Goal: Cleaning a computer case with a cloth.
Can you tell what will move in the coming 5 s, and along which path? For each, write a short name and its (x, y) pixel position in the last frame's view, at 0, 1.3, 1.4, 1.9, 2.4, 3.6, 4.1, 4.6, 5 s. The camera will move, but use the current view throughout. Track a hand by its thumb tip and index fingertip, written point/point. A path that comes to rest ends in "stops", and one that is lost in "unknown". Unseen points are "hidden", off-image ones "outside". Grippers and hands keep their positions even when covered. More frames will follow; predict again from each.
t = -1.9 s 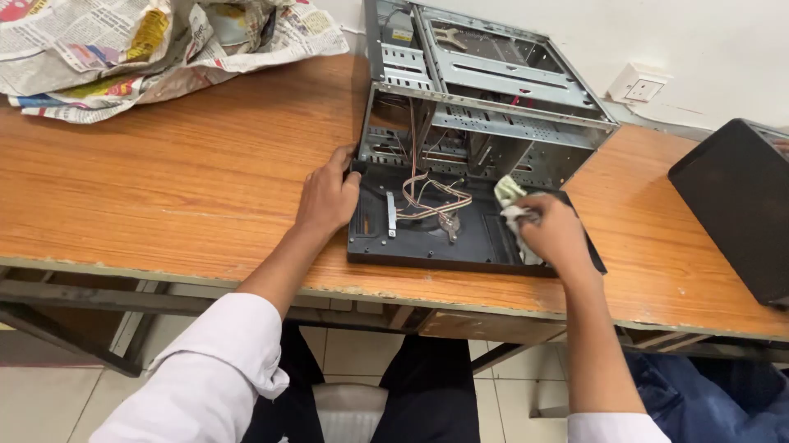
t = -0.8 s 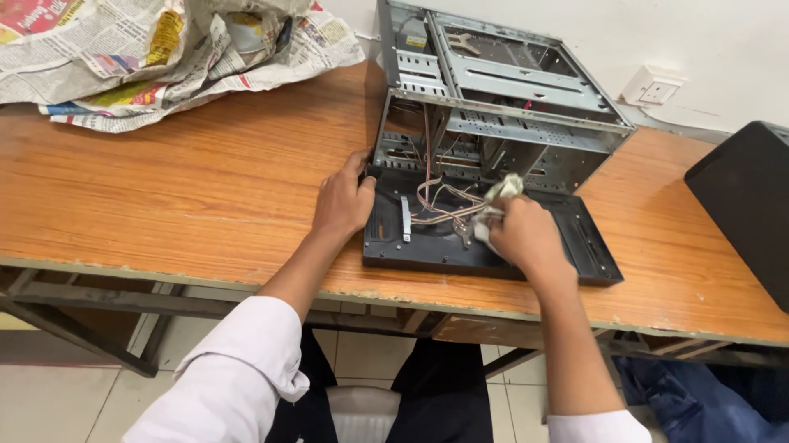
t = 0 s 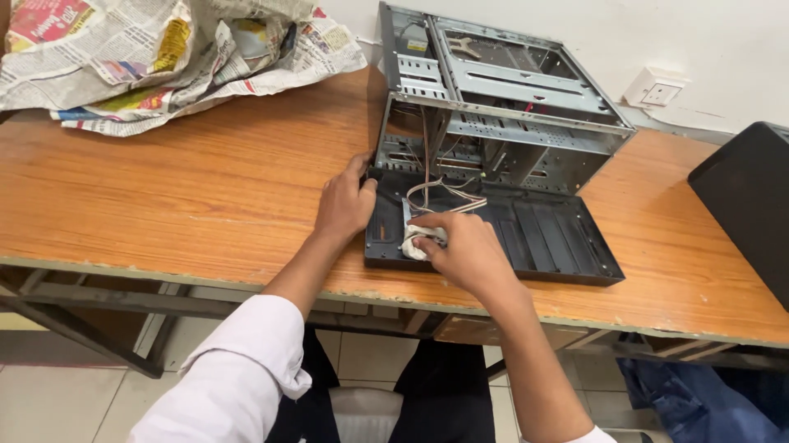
crumpled off-white cloth: (422, 241) (387, 198) (383, 213) (386, 203) (385, 217) (381, 212) (395, 202) (506, 143) (513, 202)
right hand: (416, 242)/(415, 224) (392, 232)/(382, 218) (389, 234)/(382, 226) (398, 212)/(383, 204) (390, 245)/(380, 239) (391, 199)/(401, 189) (427, 185)/(431, 181) (528, 144)/(535, 134) (533, 220)/(526, 203)

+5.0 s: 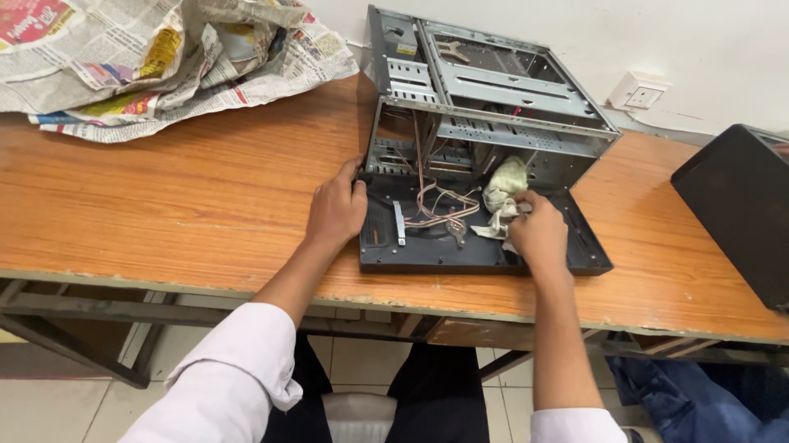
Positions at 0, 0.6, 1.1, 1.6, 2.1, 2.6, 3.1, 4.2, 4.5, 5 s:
crumpled off-white cloth: (504, 201) (474, 199) (485, 200) (473, 215) (471, 210) (467, 214) (536, 207) stops
right hand: (524, 218)/(516, 202) (476, 211)/(469, 194) (481, 215)/(487, 192) (476, 215)/(474, 198) (488, 223)/(470, 198) (488, 226)/(478, 205) (558, 208)/(557, 197) (546, 207)/(540, 196) stops

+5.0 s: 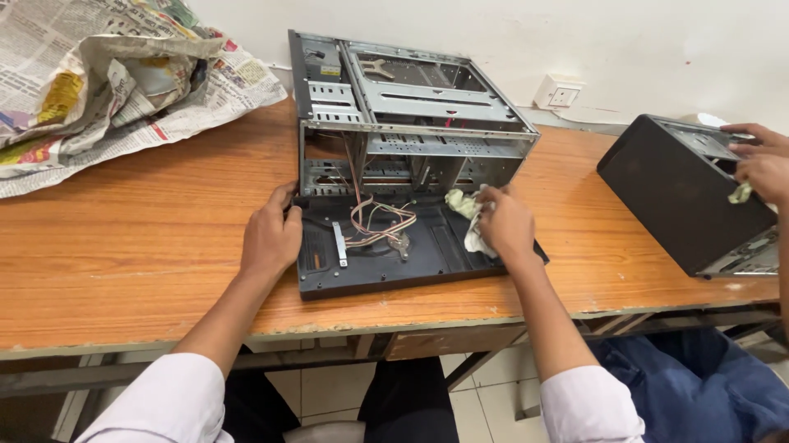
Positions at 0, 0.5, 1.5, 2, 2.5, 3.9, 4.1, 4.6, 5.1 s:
crumpled off-white cloth: (472, 217) (468, 219) (448, 215) (469, 211) (466, 211) (474, 204) (460, 215) stops
right hand: (489, 210)/(483, 200) (482, 212)/(472, 205) (467, 217)/(456, 204) (481, 209)/(481, 202) (468, 219)/(467, 209) (483, 207)/(477, 199) (468, 217)/(459, 208) (461, 219)/(463, 206) (460, 217)/(458, 207)

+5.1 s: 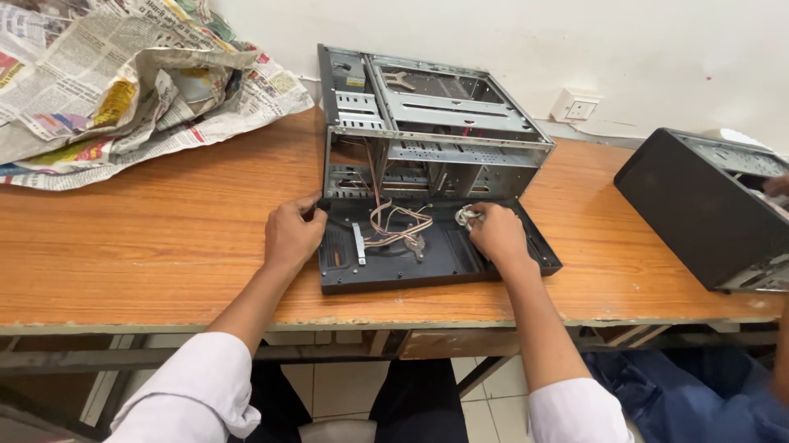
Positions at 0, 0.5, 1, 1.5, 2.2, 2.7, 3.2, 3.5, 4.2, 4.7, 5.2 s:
crumpled off-white cloth: (469, 217) (470, 213) (506, 222) (501, 214) (507, 239) (494, 246) (478, 240) (485, 243) (472, 243) (451, 231) (451, 255)
right hand: (473, 220)/(471, 210) (472, 216)/(473, 207) (509, 215)/(509, 206) (501, 205)/(510, 198) (510, 219)/(515, 212) (494, 239)/(498, 233) (472, 230)/(476, 225) (487, 251)/(478, 236) (473, 249)/(466, 234) (452, 230)/(443, 220) (444, 260)/(445, 242)

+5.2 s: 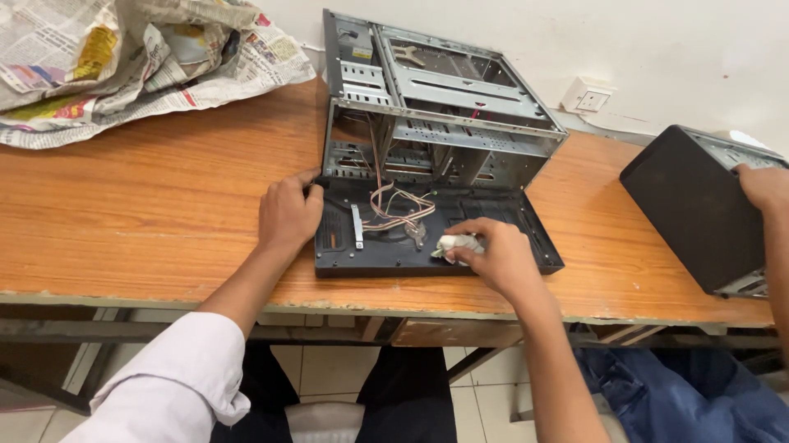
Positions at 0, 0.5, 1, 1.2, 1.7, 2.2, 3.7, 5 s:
crumpled off-white cloth: (457, 247) (446, 231) (441, 223) (446, 234) (552, 274) (500, 290) (559, 230) (550, 191)
black computer case front panel: (434, 229) (434, 227) (435, 229) (435, 230) (432, 229) (435, 230) (445, 165) (451, 169)
left hand: (315, 184)/(318, 167) (314, 184)/(317, 166) (316, 186)/(320, 168) (316, 185)/(319, 167) (316, 185)/(317, 168) (315, 184)/(317, 172) (343, 169)/(317, 186) (347, 171)/(313, 164)
right hand: (450, 253)/(452, 233) (439, 229)/(448, 215) (434, 211)/(443, 201) (444, 218)/(450, 212) (580, 259)/(572, 267) (495, 268)/(499, 257) (605, 236)/(573, 208) (539, 191)/(550, 185)

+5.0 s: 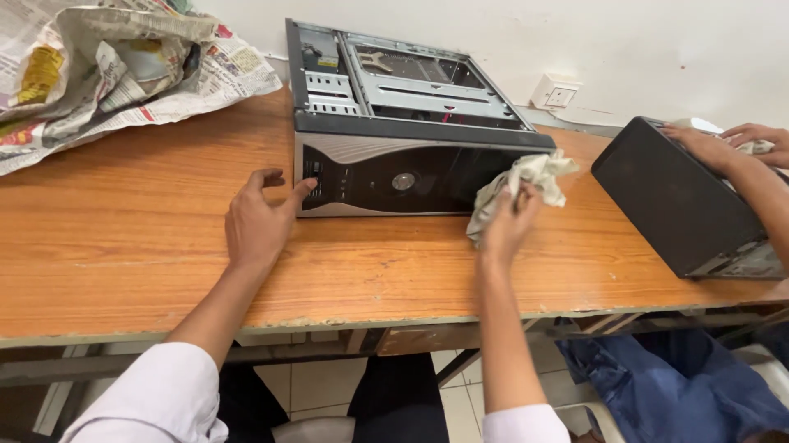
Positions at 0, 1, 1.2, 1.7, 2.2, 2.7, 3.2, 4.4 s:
crumpled off-white cloth: (518, 187) (517, 151) (488, 134) (485, 117) (496, 133) (402, 148) (504, 197) (505, 197)
left hand: (313, 182)/(278, 176) (314, 186)/(291, 201) stops
right hand: (508, 188)/(517, 181) (478, 162)/(513, 135) (435, 161)/(464, 127) (475, 152)/(480, 123) (492, 155)/(493, 125) (383, 177)/(372, 128) (490, 198)/(512, 181) (479, 203)/(503, 182)

